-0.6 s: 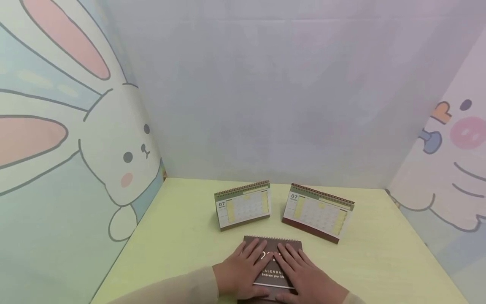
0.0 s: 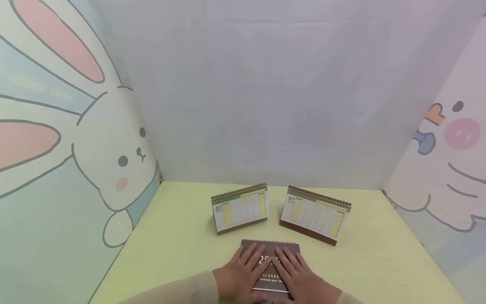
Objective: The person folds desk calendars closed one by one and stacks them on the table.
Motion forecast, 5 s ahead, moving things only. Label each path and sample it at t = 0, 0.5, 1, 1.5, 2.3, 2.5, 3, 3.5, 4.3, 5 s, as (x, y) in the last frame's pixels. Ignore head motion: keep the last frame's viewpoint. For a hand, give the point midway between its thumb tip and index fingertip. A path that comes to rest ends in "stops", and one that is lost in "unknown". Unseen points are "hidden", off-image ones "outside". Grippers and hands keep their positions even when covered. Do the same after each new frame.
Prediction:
right hand: (274, 284) (274, 285) (274, 285) (274, 285) (273, 284) (274, 285) (273, 283) (289, 265) (296, 276) (296, 269)

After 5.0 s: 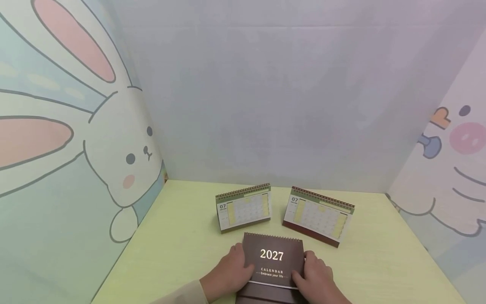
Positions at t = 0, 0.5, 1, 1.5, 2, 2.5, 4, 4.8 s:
brown 2027 desk calendar: (272, 270) (268, 270) (259, 269) (249, 271) (241, 270) (233, 269) (225, 274) (224, 274)
left hand: (247, 259) (243, 259) (235, 258) (226, 259) (218, 258) (211, 259) (203, 267) (203, 270)
right hand: (298, 268) (298, 267) (288, 264) (278, 268) (268, 272) (258, 271) (245, 280) (251, 283)

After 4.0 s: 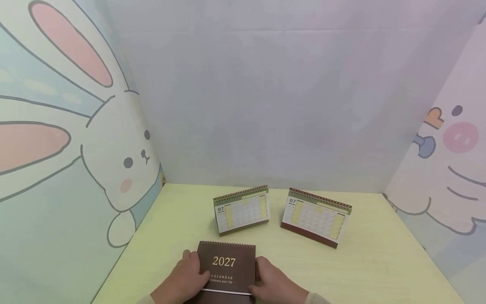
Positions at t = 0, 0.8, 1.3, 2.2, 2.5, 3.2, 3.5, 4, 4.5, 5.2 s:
left hand: (201, 270) (202, 273) (201, 279) (254, 239) (266, 231) (283, 206) (289, 201) stops
right hand: (244, 282) (249, 286) (251, 284) (299, 257) (316, 249) (358, 225) (359, 220) (352, 217) (354, 215) (355, 212)

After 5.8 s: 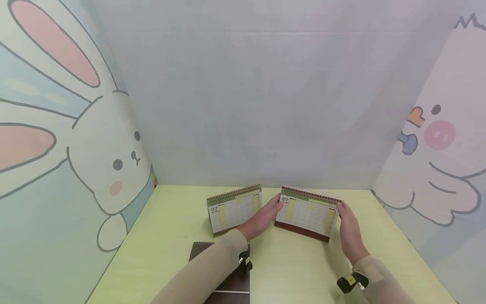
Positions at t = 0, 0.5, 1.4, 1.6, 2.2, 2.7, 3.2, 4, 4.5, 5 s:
right hand: (345, 202) (346, 197) (347, 194) (348, 196) (351, 201) (356, 207) (355, 209) (351, 213) (344, 212) (333, 211)

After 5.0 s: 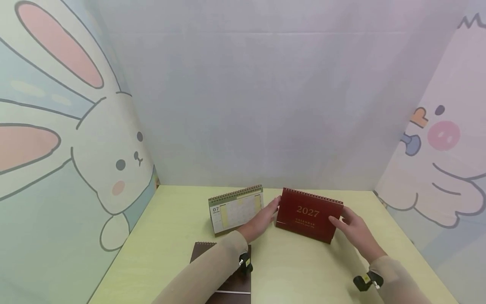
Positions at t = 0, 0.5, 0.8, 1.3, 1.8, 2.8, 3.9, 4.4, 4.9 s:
red 2027 desk calendar: (308, 215) (309, 215) (309, 215) (310, 211) (312, 206) (313, 211) (296, 233) (290, 252) (289, 262)
left hand: (280, 199) (280, 200) (280, 201) (282, 203) (282, 205) (289, 219) (275, 252) (268, 276) (265, 291)
right hand: (335, 211) (333, 213) (334, 212) (335, 210) (337, 205) (341, 204) (320, 220) (313, 235) (311, 248)

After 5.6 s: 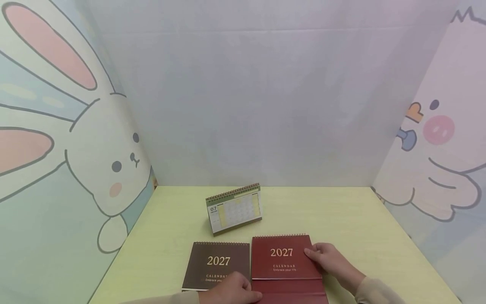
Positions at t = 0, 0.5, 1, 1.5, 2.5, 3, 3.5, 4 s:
right hand: (307, 259) (308, 261) (309, 261) (304, 249) (277, 269) stops

